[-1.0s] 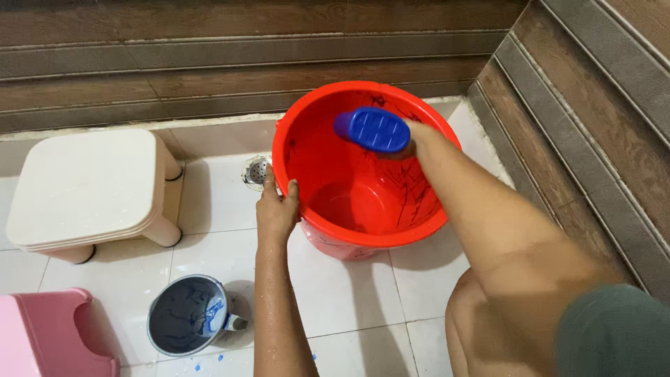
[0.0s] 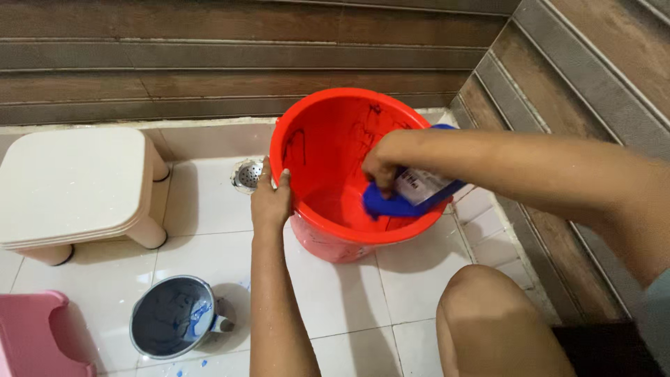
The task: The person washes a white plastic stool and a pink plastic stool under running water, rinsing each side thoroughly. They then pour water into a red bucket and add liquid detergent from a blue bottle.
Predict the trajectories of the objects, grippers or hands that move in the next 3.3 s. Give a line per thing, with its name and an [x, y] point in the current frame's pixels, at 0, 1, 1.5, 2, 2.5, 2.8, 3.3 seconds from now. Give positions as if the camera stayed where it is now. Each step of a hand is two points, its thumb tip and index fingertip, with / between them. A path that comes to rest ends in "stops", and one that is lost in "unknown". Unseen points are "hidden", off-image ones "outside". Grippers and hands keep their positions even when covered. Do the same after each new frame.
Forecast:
blue detergent bottle: [415, 185] [431, 122] [371, 198] [412, 166] [420, 172] [369, 208] [279, 227]
small red bottle cap: hidden hidden [268, 191] [252, 174] [292, 156] [290, 147] [232, 163]
left hand: [286, 174]/[266, 158] [290, 176]/[268, 157] [285, 165]/[250, 164] [267, 171]/[249, 152] [288, 147]/[292, 142] [271, 139]/[283, 130] [237, 156]/[235, 136]
right hand: [388, 191]/[385, 182] [391, 122]/[391, 118] [349, 195]/[346, 180] [382, 171]/[378, 157] [391, 147]/[398, 131] [367, 192]/[377, 166] [290, 231]/[302, 193]

